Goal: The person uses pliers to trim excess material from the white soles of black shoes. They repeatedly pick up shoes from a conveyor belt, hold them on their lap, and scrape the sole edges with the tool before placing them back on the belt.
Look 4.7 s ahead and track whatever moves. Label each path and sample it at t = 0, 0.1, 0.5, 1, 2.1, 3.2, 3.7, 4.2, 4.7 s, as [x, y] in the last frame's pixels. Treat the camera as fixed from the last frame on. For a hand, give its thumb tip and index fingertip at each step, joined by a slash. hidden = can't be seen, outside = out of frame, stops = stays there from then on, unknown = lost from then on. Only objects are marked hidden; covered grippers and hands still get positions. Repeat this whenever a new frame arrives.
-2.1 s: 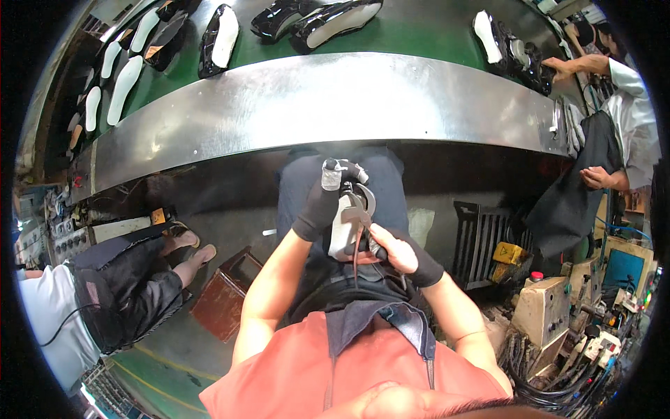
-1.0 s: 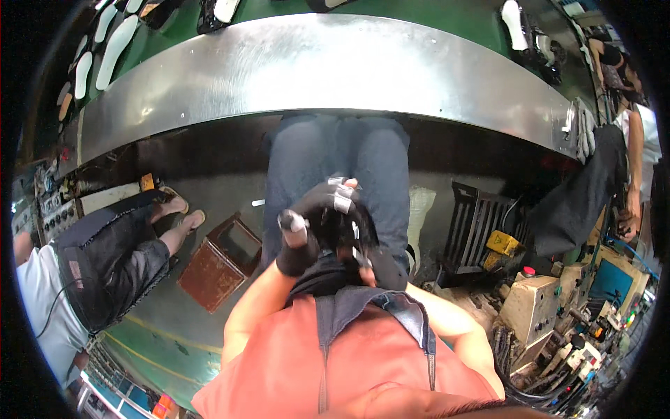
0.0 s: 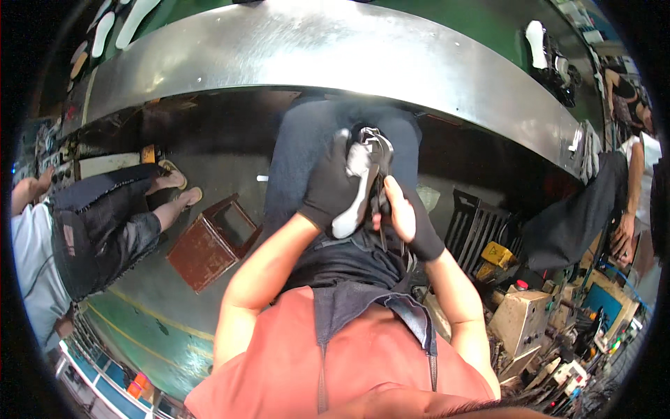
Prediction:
metal lasting pliers: [381, 178] [382, 171] [388, 163] [373, 181] [370, 208] [406, 218] [388, 216] [373, 211] [365, 215]
black shoe with white sole: [361, 183] [360, 185] [364, 182] [360, 178] [354, 184] [316, 192] [384, 180] [372, 172] [368, 165]
left hand: [355, 155]/[343, 139] [353, 171]/[335, 146] [357, 189]/[338, 161] [348, 187]/[341, 164] [323, 204]/[340, 201] [302, 192]/[274, 142] [358, 210]/[346, 176] [354, 183]/[338, 157] [318, 160]/[356, 159]
right hand: [387, 182]/[374, 205] [389, 177]/[378, 199] [393, 183]/[389, 196] [397, 196]/[412, 201] [381, 219]/[390, 224] [415, 240]/[419, 247] [403, 231]/[409, 234] [387, 219]/[398, 227] [377, 238]/[388, 231]

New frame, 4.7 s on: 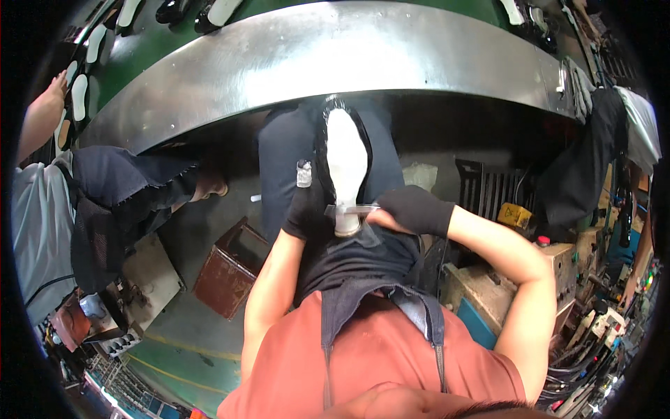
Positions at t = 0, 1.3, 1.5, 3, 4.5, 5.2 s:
metal lasting pliers: [358, 211] [400, 186] [404, 183] [380, 178] [344, 171] [351, 178]
black shoe with white sole: [345, 162] [359, 156] [391, 92] outside stops
black shoe with white sole: hidden outside outside [326, 176] [333, 172] [333, 178]
left hand: [303, 169]/[338, 158] [363, 190]/[331, 139] [389, 96]/[375, 76] [331, 157]/[325, 142] [304, 125]/[331, 132] [311, 139]/[339, 140]
right hand: [374, 231]/[386, 221] [399, 205]/[397, 216] [404, 198]/[397, 211] [389, 201]/[386, 219] [356, 181]/[344, 199] [361, 191]/[349, 208]

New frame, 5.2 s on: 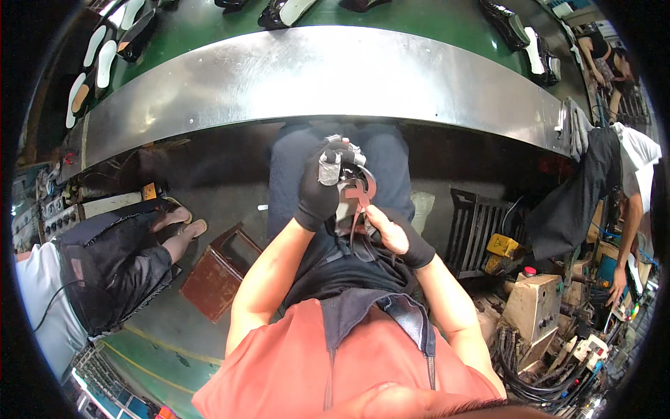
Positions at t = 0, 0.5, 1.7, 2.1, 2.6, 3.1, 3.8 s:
metal lasting pliers: [361, 196] [363, 239] [374, 240] [380, 238] [390, 266] [375, 175] [376, 197]
black shoe with white sole: [349, 194] [347, 213] [351, 211] [358, 205] [355, 247] [358, 203] [367, 185]
left hand: [335, 155]/[358, 159] [327, 213]/[353, 193] [316, 188]/[340, 178] [328, 178]/[350, 174] [334, 214]/[357, 209] [343, 179]/[334, 168] [366, 211]/[340, 182]
right hand: [369, 209]/[356, 224] [360, 250]/[353, 240] [376, 264]/[376, 261] [394, 251]/[403, 243] [387, 279]/[396, 262] [383, 196]/[387, 215] [389, 202]/[406, 195]

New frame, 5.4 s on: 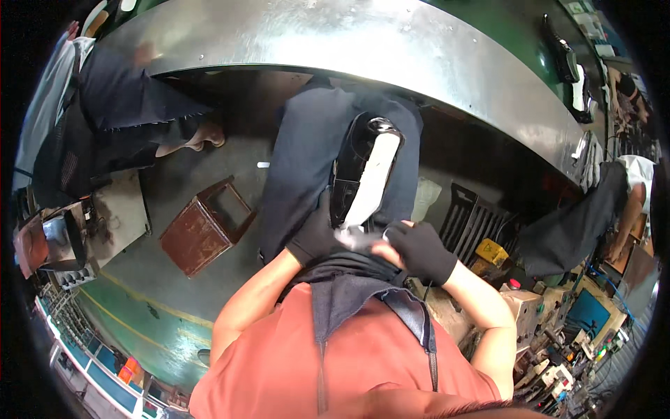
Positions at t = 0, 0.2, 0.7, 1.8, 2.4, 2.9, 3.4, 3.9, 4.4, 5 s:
metal lasting pliers: [358, 240] [387, 225] [391, 203] [382, 176] [377, 201] [409, 201] [408, 192] [404, 189] [408, 186] [410, 191]
black shoe with white sole: [366, 173] [350, 185] [378, 161] [376, 156] [379, 142] [402, 129] [555, 45] stops
black shoe with white sole: hidden hidden hidden hidden hidden outside outside [492, 11] [482, 13] [365, 173]
left hand: [361, 232]/[345, 188] [310, 235]/[297, 186] [362, 205]/[345, 161] [346, 141]/[372, 146] [376, 174]/[371, 141] [415, 124]/[413, 113] [476, 18]/outside [484, 33]/[501, 25] [461, 8]/[455, 0] [380, 159]/[384, 140]
right hand: [377, 248]/[393, 238] [400, 243]/[406, 244] [403, 220]/[410, 225] [400, 199]/[411, 202] [379, 216]/[394, 200] [411, 215]/[394, 228] [416, 203]/[395, 221] [410, 201]/[391, 216] [413, 199]/[394, 214] [410, 210]/[396, 229]

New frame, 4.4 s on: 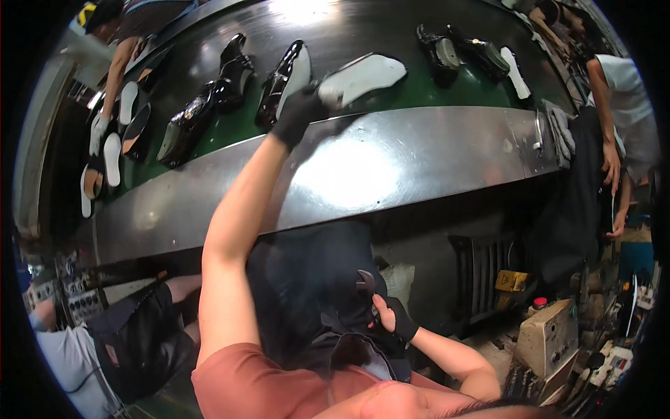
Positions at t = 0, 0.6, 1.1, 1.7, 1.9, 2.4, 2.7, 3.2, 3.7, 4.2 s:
metal lasting pliers: [367, 286] [359, 297] [318, 306] [323, 302] [315, 298] [321, 302] [314, 298] [321, 302] hidden hidden
black shoe with white sole: [358, 82] [303, 307] [308, 308] [312, 304] [308, 301] [310, 303] [301, 301] [306, 306] [312, 361] [326, 344]
left hand: [323, 107]/[321, 96] [298, 302]/[295, 286] [267, 286]/[307, 279] [279, 282]/[308, 278] [278, 279]/[303, 273] [273, 277]/[295, 270] [267, 275]/[293, 271] [273, 284]/[303, 277] [260, 348]/[311, 328] [272, 310]/[307, 304]
right hand: [374, 297]/[366, 313] [363, 314]/[363, 329] [331, 320]/[315, 325] [331, 325]/[337, 334] [322, 321]/[325, 327] [330, 315]/[316, 330] [319, 316]/[319, 323] [325, 320]/[329, 331] [355, 367]/[350, 357] [356, 364]/[358, 355]

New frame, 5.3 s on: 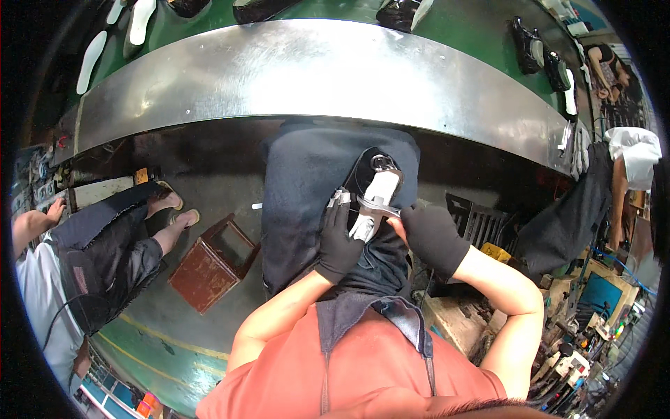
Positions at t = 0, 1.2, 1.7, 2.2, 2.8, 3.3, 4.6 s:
metal lasting pliers: [377, 207] [376, 240] [358, 244] [392, 250] [370, 231] hidden [395, 225]
black shoe with white sole: [372, 194] [352, 208] [357, 205] [353, 209] [354, 190] [350, 193] [352, 196]
left hand: [366, 222]/[344, 194] [329, 240]/[331, 227] [350, 254]/[330, 218] [353, 222]/[327, 183] [326, 212]/[327, 189] [340, 211]/[346, 186] [335, 190]/[351, 188]
right hand: [392, 223]/[411, 221] [384, 255]/[389, 262] [376, 262]/[388, 252] [400, 269]/[407, 273] [383, 237]/[397, 239] [364, 270]/[370, 256] [406, 244]/[411, 251]

